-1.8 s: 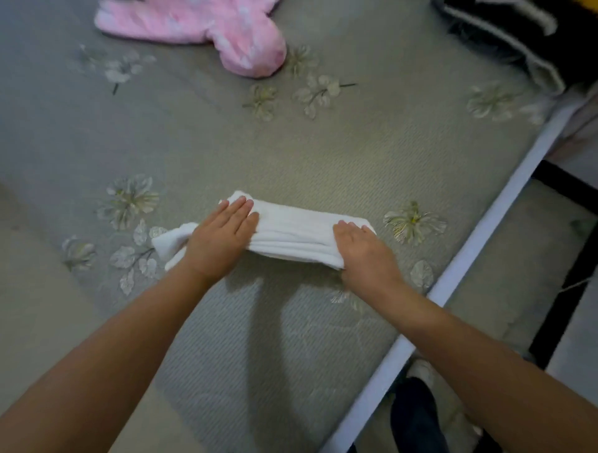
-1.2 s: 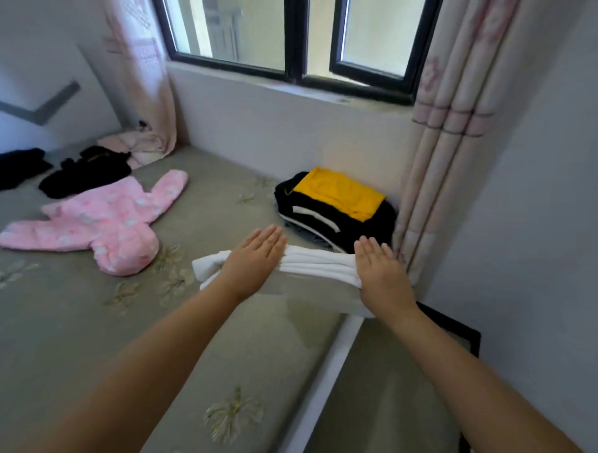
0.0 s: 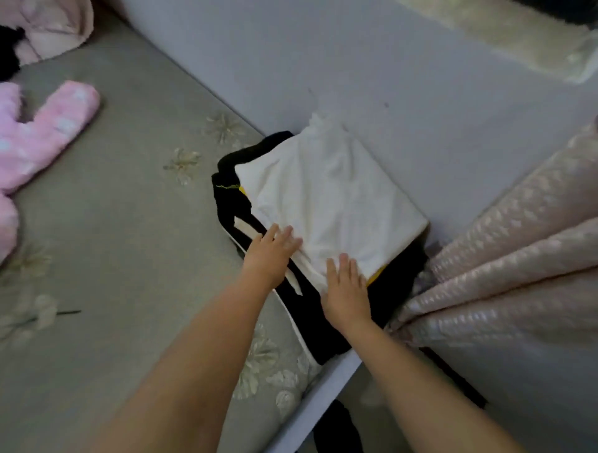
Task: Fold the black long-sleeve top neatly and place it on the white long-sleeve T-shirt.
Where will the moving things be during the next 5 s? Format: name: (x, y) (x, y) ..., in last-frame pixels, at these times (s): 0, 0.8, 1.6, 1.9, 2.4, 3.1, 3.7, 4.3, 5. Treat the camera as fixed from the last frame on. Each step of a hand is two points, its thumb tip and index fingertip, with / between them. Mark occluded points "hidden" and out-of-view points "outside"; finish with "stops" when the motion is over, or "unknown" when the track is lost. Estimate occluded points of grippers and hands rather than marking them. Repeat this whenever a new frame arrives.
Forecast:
white long-sleeve T-shirt: (329, 199) (279, 202) stops
left hand: (282, 255)/(300, 231) outside unknown
right hand: (324, 289)/(332, 255) outside unknown

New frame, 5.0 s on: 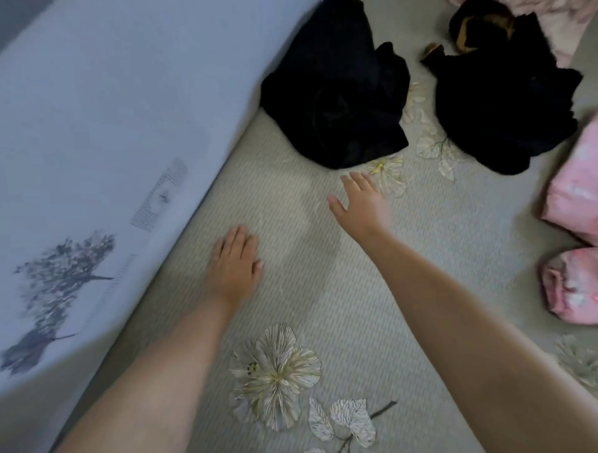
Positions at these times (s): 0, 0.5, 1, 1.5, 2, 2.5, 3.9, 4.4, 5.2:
black long-sleeve top: (336, 93) (335, 108) (376, 256) outside outside outside outside outside outside
left hand: (261, 259)/(249, 243) (258, 261)/(246, 248) (310, 321)/(285, 280) outside outside outside outside (594, 427)/(580, 387) (437, 436)/(457, 424)
right hand: (330, 195)/(345, 172) (321, 181)/(323, 189) (384, 369)/(387, 371) outside outside outside unknown

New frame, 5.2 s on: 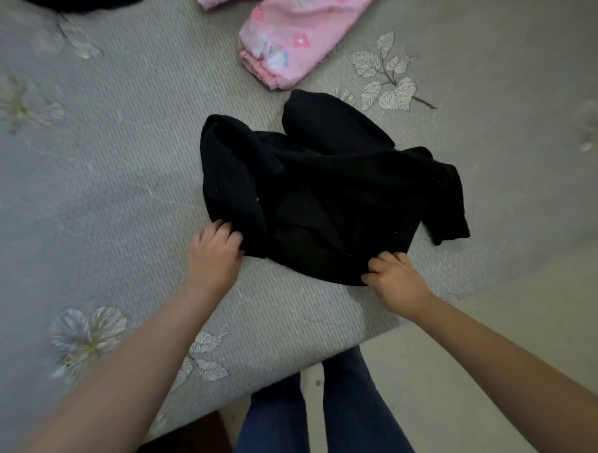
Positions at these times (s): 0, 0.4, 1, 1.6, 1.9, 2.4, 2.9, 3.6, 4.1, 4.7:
black long-sleeve top: (325, 201) (329, 198) hidden (113, 250) (186, 304) (203, 286) (211, 276) (185, 249) hidden hidden
left hand: (227, 274)/(230, 254) (216, 257)/(220, 250) unknown
right hand: (390, 318)/(373, 302) (397, 306)/(377, 285) unknown

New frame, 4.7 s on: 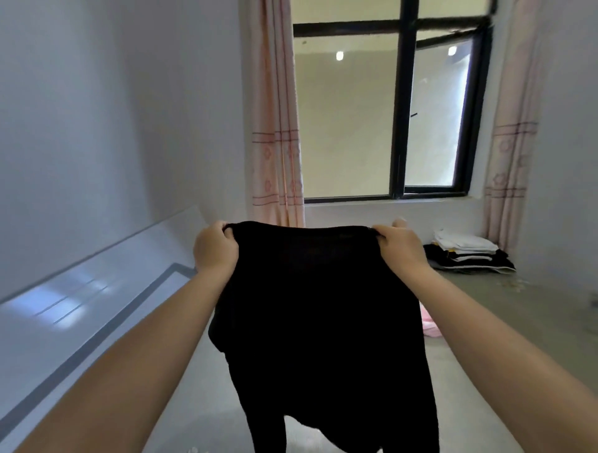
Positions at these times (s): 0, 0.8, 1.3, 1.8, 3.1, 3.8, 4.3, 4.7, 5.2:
black long-sleeve top: (322, 332) outside (308, 407) (304, 421) (275, 413) (298, 423) (283, 404) (303, 440) (301, 440)
left hand: (221, 226)/(225, 230) (216, 368)/(218, 372) (233, 340)/(231, 346) (253, 362)/(245, 352) (176, 399)/(175, 397) (173, 449)/(168, 450) (274, 376)/(277, 369) (237, 445)/(235, 429) outside/(233, 452)
right hand: (378, 232)/(371, 231) (353, 359)/(350, 354) (332, 331)/(332, 330) (318, 346)/(318, 336) (253, 444)/(246, 427) (258, 432)/(254, 416) (332, 396)/(330, 398) (301, 424)/(307, 399) (328, 430)/(331, 445)

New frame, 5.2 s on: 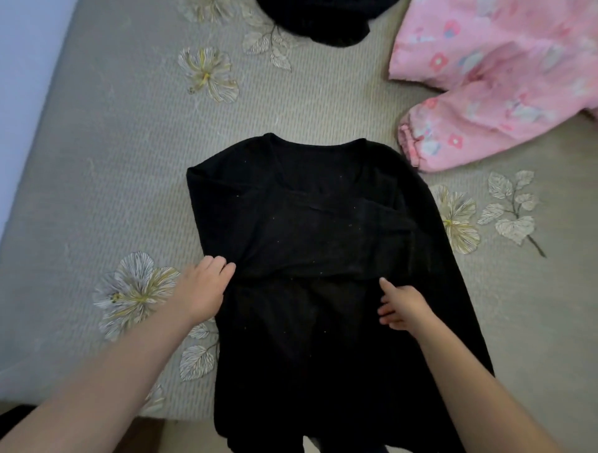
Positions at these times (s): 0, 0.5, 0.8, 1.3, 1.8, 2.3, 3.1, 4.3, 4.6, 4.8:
black long-sleeve top: (332, 290) (332, 288) (324, 270) (318, 278) (335, 286) (332, 270) (386, 347) (315, 288) stops
left hand: (202, 304)/(217, 281) (222, 193)/(220, 180) (189, 186)/(191, 161) (197, 272)/(215, 237) (260, 279)/(263, 244) (360, 346)/(357, 304) (309, 295)/(299, 258) (257, 269)/(263, 237) (202, 234)/(219, 239) (206, 251)/(230, 245)
right hand: (379, 281)/(377, 302) (393, 227)/(394, 211) (383, 199)/(379, 192) (331, 272)/(342, 240) (424, 320)/(442, 304) (473, 417)/(497, 404) (491, 254)/(502, 269) (395, 283)/(390, 269) (413, 276)/(410, 263) (408, 263)/(412, 261)

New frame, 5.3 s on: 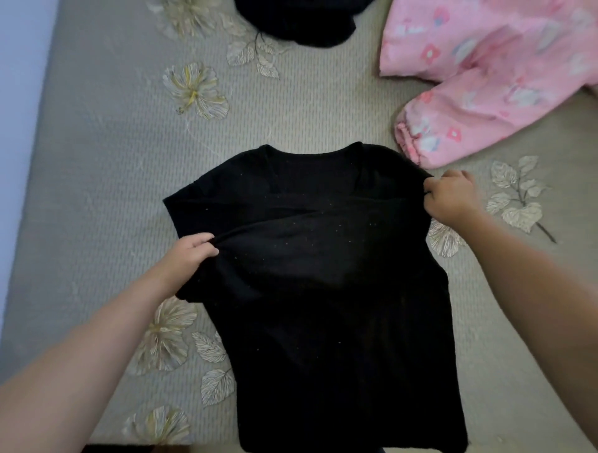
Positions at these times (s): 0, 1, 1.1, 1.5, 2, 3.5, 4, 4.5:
black long-sleeve top: (327, 299) (332, 289) (332, 289) (337, 283) (332, 282) (345, 350) (363, 400) (352, 427)
left hand: (216, 250)/(225, 253) (228, 281)/(227, 247) (222, 267)/(223, 248) (239, 297)/(235, 268) (268, 422)/(253, 420) outside outside outside
right hand: (431, 191)/(431, 191) (418, 268)/(394, 238) (432, 268)/(403, 233) (430, 282)/(416, 243) (441, 393)/(459, 372) outside/(413, 438) outside/(346, 438) outside

